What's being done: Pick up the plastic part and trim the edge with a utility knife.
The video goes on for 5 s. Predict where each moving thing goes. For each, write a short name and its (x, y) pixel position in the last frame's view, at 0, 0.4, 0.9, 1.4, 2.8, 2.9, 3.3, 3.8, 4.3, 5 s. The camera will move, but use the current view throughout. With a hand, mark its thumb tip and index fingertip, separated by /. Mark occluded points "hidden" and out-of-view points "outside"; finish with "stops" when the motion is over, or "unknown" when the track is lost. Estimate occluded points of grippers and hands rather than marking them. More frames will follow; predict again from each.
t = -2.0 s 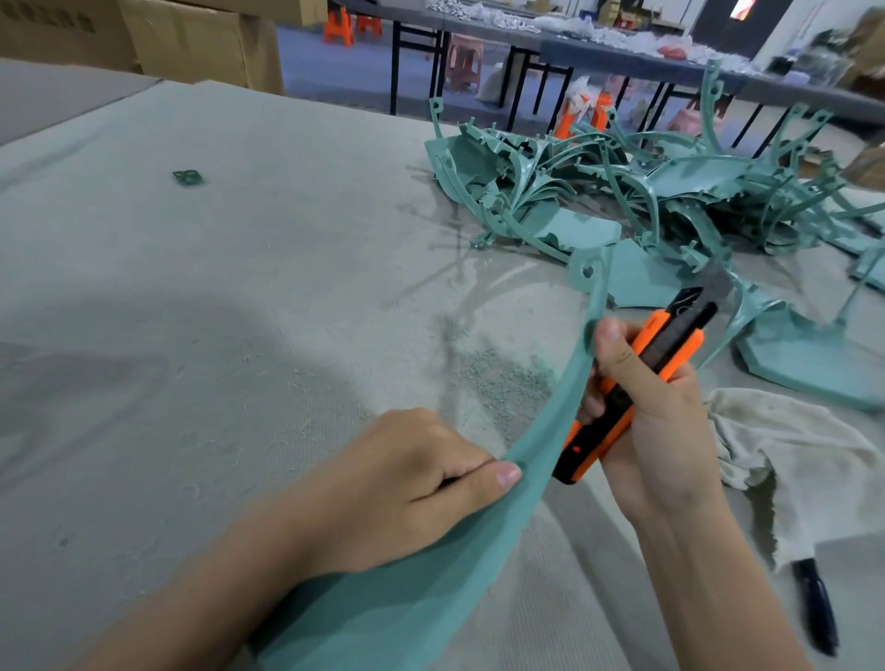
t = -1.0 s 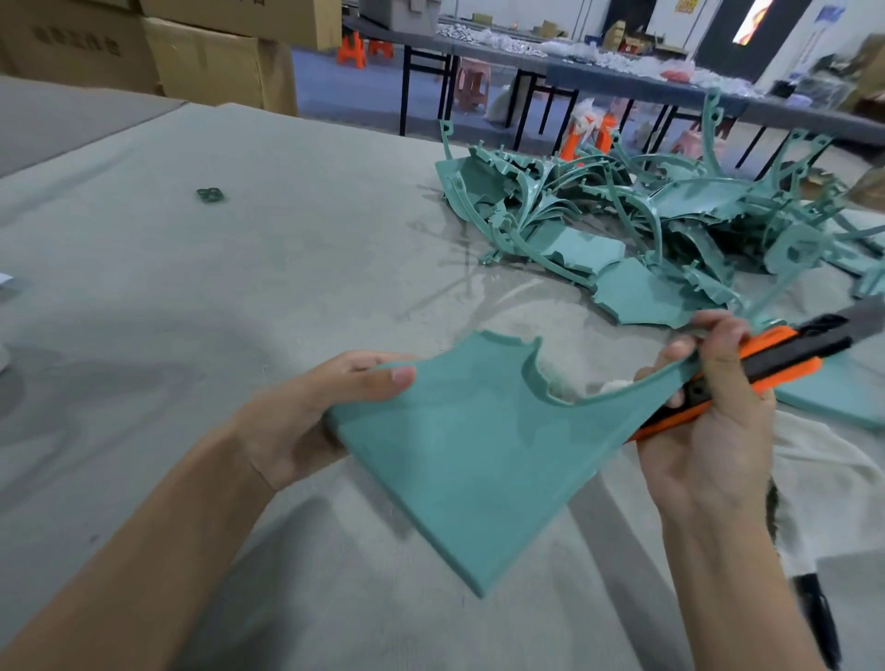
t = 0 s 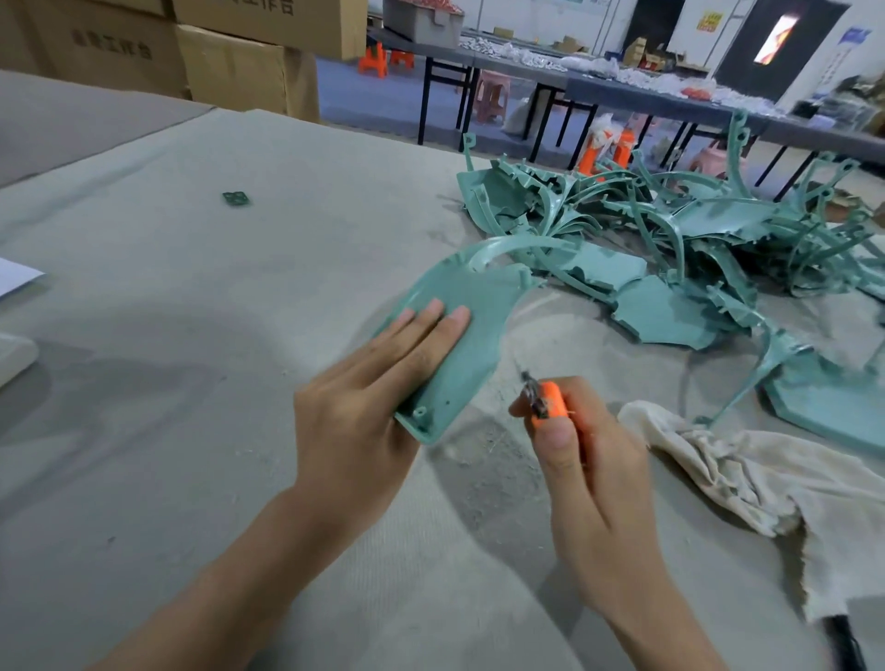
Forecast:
teal plastic panel with long curved arm: (456, 321) (463, 320) (475, 342) (490, 356) (499, 365) (498, 365) (492, 366) (452, 326) (429, 328) (426, 340)
orange and black utility knife: (549, 401) (554, 414) (566, 403) (594, 384) (626, 432) (621, 436) (640, 432) (650, 431) (561, 412) (539, 426)
left hand: (423, 349)/(452, 313) (436, 364)/(451, 317) (454, 371)/(477, 340) (443, 392)/(493, 349) (479, 398)/(506, 367) (475, 401)/(504, 366) (467, 398)/(505, 366) (434, 338)/(446, 338) (400, 362)/(428, 301) (408, 365)/(445, 316)
right hand: (560, 404)/(514, 422) (546, 407)/(537, 447) (550, 393)/(546, 439) (571, 370)/(587, 422) (576, 387)/(597, 418) (560, 391)/(584, 416) (574, 381)/(601, 403) (606, 371)/(587, 378) (555, 402)/(520, 419) (501, 415)/(522, 447)

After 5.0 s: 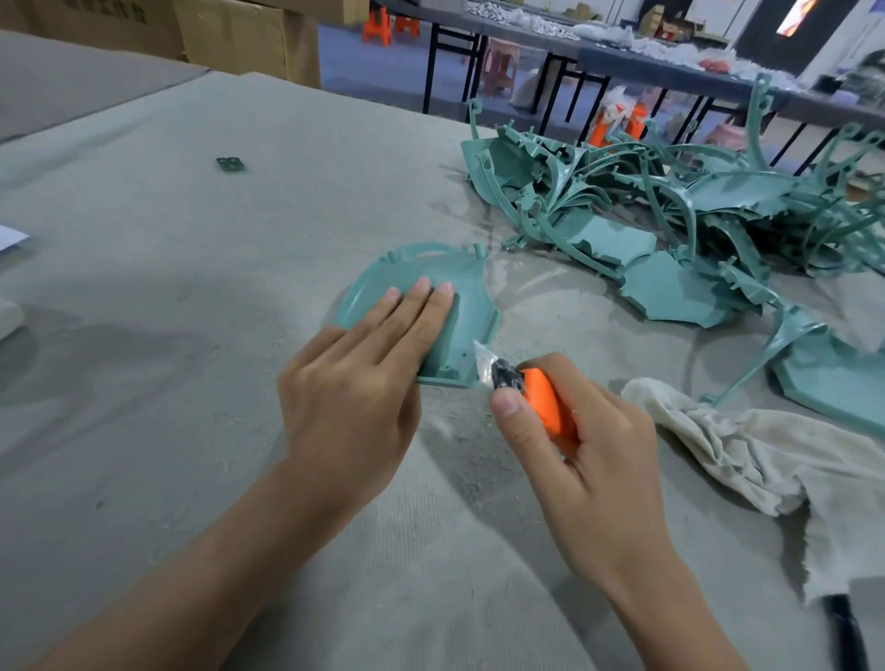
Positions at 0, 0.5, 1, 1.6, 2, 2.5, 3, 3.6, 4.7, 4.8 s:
teal plastic panel with long curved arm: (422, 307) (443, 316) (447, 322) (458, 334) (441, 317) (449, 320) (442, 322) (431, 313) (452, 328) (466, 319)
orange and black utility knife: (538, 397) (531, 404) (540, 405) (563, 374) (583, 377) (597, 409) (624, 403) (574, 399) (611, 406) (626, 401)
left hand: (402, 333)/(442, 283) (417, 350)/(440, 285) (422, 354)/(454, 291) (432, 343)/(468, 305) (407, 339)/(448, 288) (426, 333)/(479, 309) (416, 334)/(469, 309) (447, 334)/(473, 314) (427, 325)/(463, 281) (433, 326)/(436, 265)
right hand: (498, 384)/(520, 420) (503, 383)/(509, 416) (503, 389)/(517, 430) (532, 350)/(557, 409) (543, 358)/(553, 410) (525, 376)/(537, 416) (558, 358)/(542, 367) (514, 374)/(518, 428) (544, 375)/(546, 415) (560, 368)/(566, 406)

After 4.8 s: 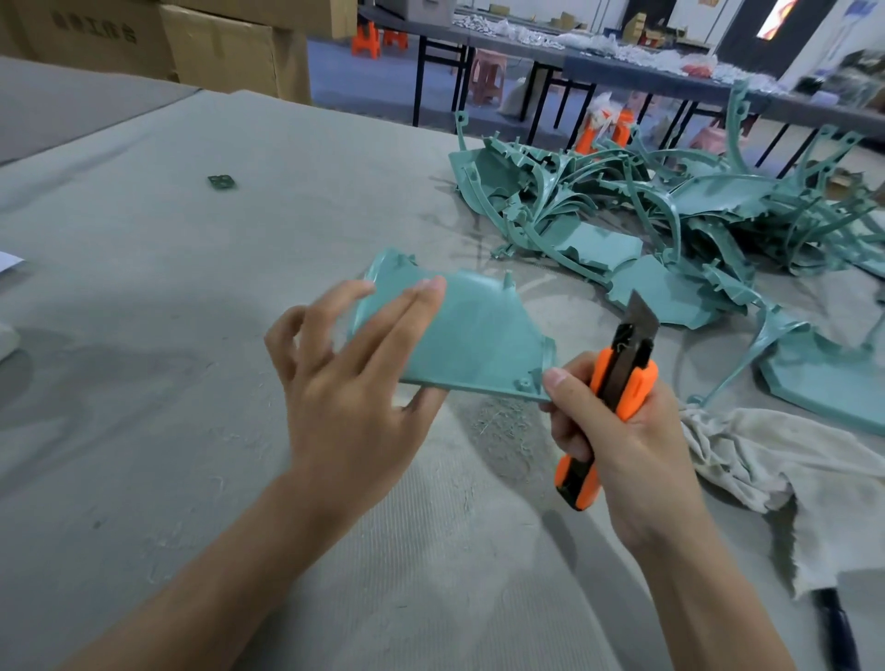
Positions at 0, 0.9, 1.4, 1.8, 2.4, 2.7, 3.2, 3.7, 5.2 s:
teal plastic panel with long curved arm: (454, 329) (412, 299) (404, 303) (425, 343) (378, 321) (383, 319) (413, 297) (464, 274) (495, 336)
orange and black utility knife: (611, 404) (650, 394) (599, 386) (577, 415) (519, 410) (523, 411) (540, 409) (571, 412) (653, 355)
left hand: (422, 336)/(423, 277) (402, 312)/(414, 322) (439, 352)/(447, 368) (495, 394)/(494, 445) (440, 354)/(444, 412) (449, 358)/(447, 415) (459, 348)/(470, 412) (491, 338)/(498, 405) (535, 408)/(540, 461)
right hand: (547, 374)/(554, 411) (595, 347)/(593, 368) (540, 355)/(558, 414) (512, 380)/(526, 427) (483, 398)/(523, 442) (487, 395)/(527, 443) (503, 392)/(522, 429) (540, 385)/(546, 428) (633, 321)/(631, 398)

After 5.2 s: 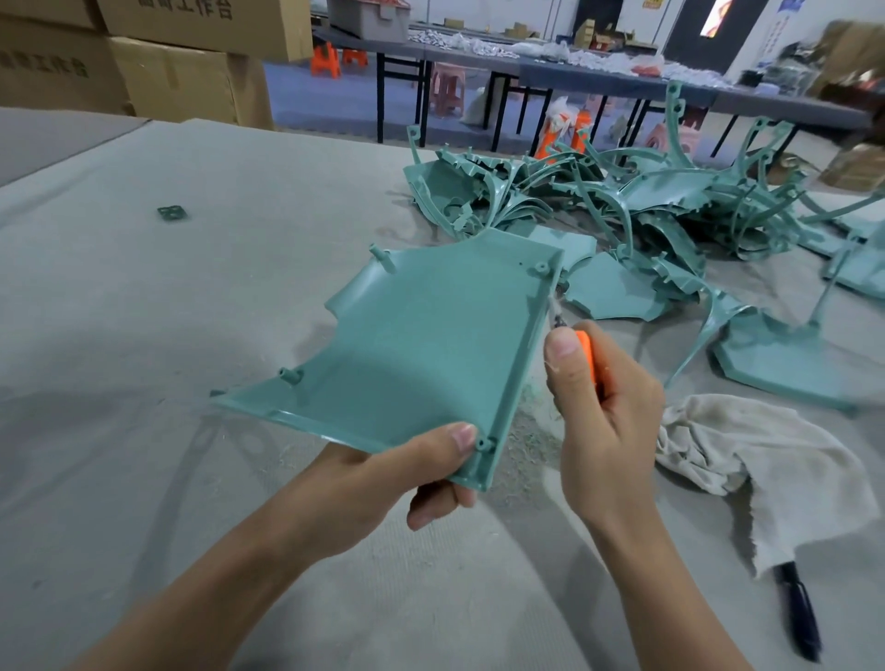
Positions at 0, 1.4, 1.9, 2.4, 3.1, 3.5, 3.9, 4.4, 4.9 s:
teal plastic panel with long curved arm: (422, 353) (405, 356) (438, 387) (446, 385) (393, 323) (387, 346) (455, 348) (501, 289) (565, 261)
orange and black utility knife: (584, 357) (607, 375) (610, 390) (618, 383) (506, 381) (560, 401) (579, 401) (601, 394) (606, 395)
right hand: (558, 326)/(571, 400) (550, 337)/(536, 376) (550, 333)/(553, 337) (551, 340)/(566, 358) (479, 375)/(473, 391) (508, 355)/(481, 367) (539, 344)/(528, 380) (561, 339)/(560, 378) (593, 326)/(567, 344)

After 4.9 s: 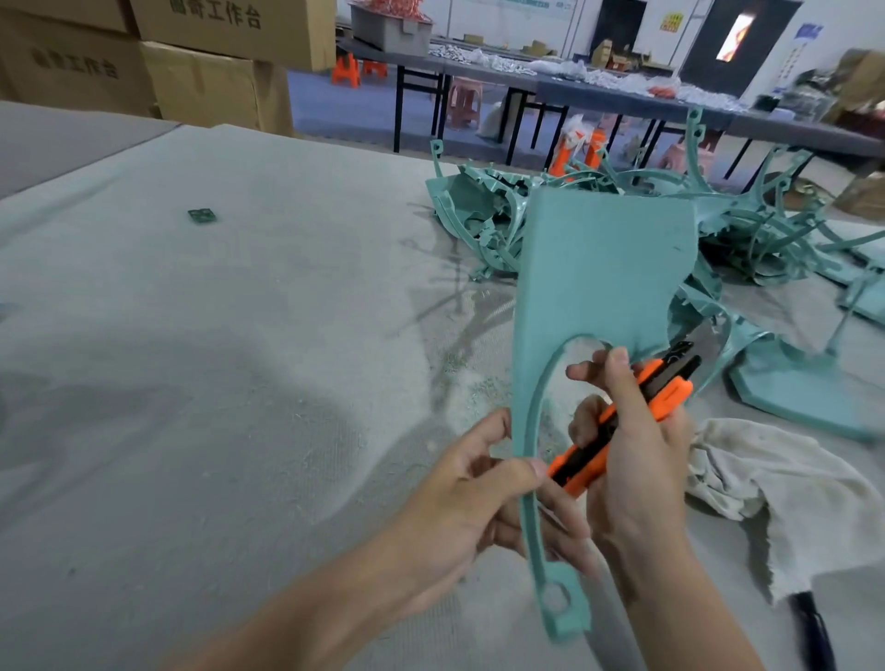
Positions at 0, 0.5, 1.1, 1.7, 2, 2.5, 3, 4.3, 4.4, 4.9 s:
teal plastic panel with long curved arm: (595, 284) (603, 281) (619, 294) (591, 289) (583, 289) (583, 291) (596, 296) (561, 253) (557, 261) (687, 323)
orange and black utility knife: (629, 415) (603, 385) (612, 382) (626, 378) (619, 381) (619, 384) (700, 375) (625, 417) (595, 417) (618, 416)
left hand: (550, 472)/(563, 456) (486, 400)/(509, 418) (509, 431)/(510, 441) (502, 423)/(497, 435) (497, 418)/(494, 433) (495, 419)/(492, 436) (502, 421)/(496, 433) (462, 378)/(464, 407) (451, 366)/(471, 401) (527, 442)/(534, 490)
right hand: (618, 347)/(592, 363) (592, 355)/(569, 410) (575, 350)/(602, 397) (588, 342)/(607, 396) (578, 344)/(596, 399) (577, 346)/(600, 404) (670, 327)/(656, 399) (562, 372)/(541, 365) (540, 375)/(515, 375) (568, 368)/(593, 419)

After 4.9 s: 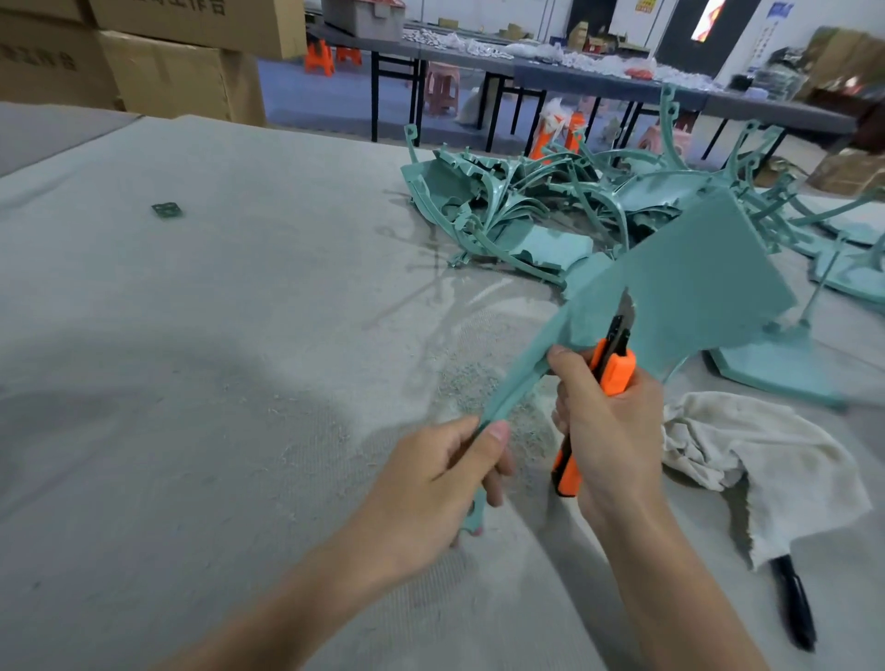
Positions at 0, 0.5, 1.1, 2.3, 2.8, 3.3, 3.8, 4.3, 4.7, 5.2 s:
teal plastic panel with long curved arm: (664, 297) (674, 263) (570, 213) (560, 181) (598, 201) (631, 220) (643, 214) (609, 223) (632, 219) (566, 268)
orange and black utility knife: (599, 394) (593, 370) (500, 413) (516, 384) (550, 355) (592, 339) (602, 336) (587, 341) (601, 341) (564, 356)
left hand: (507, 426)/(517, 473) (472, 390)/(476, 461) (427, 365)/(439, 435) (448, 379)/(438, 440) (461, 388)/(441, 450) (475, 397)/(457, 463) (479, 392)/(462, 453) (486, 400)/(479, 474) (492, 397)/(480, 469) (484, 407)/(486, 470)
right hand: (547, 349)/(574, 399) (531, 330)/(542, 370) (455, 393)/(496, 434) (471, 354)/(520, 411) (506, 323)/(550, 383) (556, 300)/(591, 349) (569, 297)/(592, 338) (555, 303)/(566, 290) (572, 299)/(584, 298) (527, 322)/(530, 355)

